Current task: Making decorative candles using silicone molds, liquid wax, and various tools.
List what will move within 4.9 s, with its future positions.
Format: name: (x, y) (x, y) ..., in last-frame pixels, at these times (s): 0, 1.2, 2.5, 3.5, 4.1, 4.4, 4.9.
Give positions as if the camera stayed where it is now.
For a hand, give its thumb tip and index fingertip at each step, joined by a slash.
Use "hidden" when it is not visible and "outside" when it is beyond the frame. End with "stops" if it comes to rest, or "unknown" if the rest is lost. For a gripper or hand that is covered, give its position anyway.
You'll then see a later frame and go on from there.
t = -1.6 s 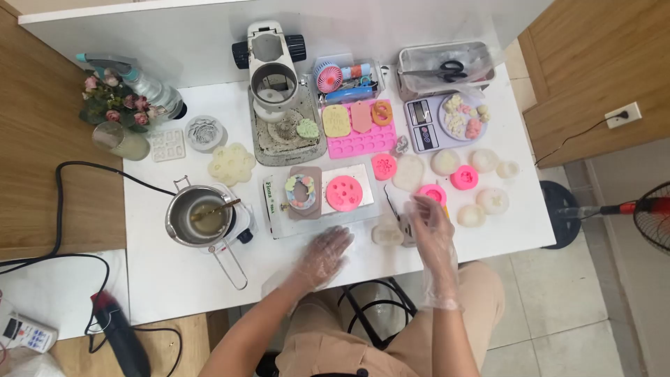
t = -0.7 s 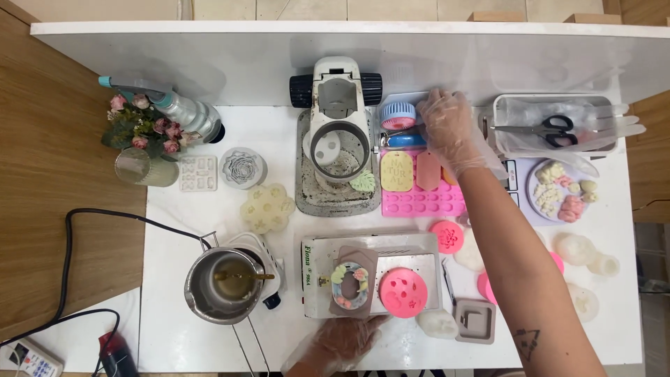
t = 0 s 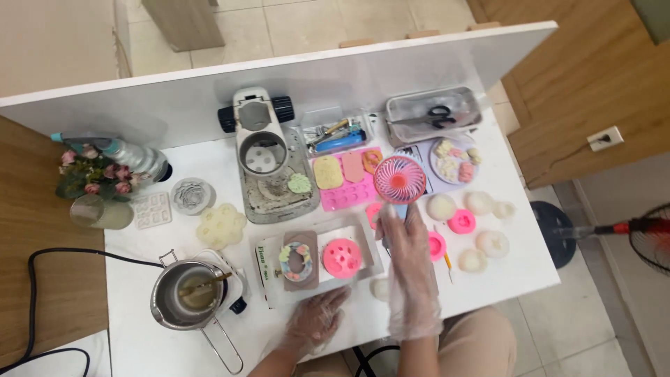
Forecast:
small blue and pink handheld fan: (399, 183) (391, 251) (379, 259) (376, 279) (374, 270) (373, 270) (372, 281)
left hand: (339, 317)/(347, 292) (318, 358)/(326, 317) (325, 372)/(330, 331) (352, 346)/(330, 339) (383, 311)/(325, 300) (385, 313)/(333, 302) (381, 311)/(328, 299)
right hand: (388, 213)/(384, 203) (382, 268)/(388, 261) (379, 269)/(378, 261) (382, 282)/(376, 276) (380, 268)/(382, 277) (380, 265)/(384, 279) (380, 276)/(386, 285)

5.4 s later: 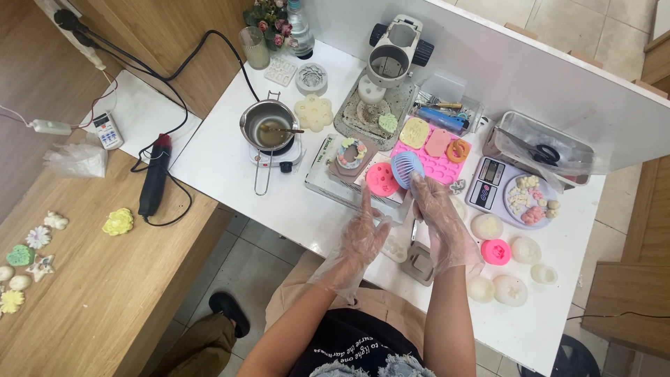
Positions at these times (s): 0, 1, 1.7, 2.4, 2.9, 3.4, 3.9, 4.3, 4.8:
left hand: (388, 224)/(358, 184) (377, 222)/(348, 184) (378, 220)/(352, 183) (379, 221)/(353, 181) (380, 224)/(360, 181) (384, 206)/(354, 162) (377, 204)/(360, 166) stops
right hand: (416, 175)/(410, 192) (419, 179)/(413, 196) (420, 181)/(410, 197) (419, 181)/(412, 199) (411, 183)/(408, 198) (412, 185)/(405, 197) stops

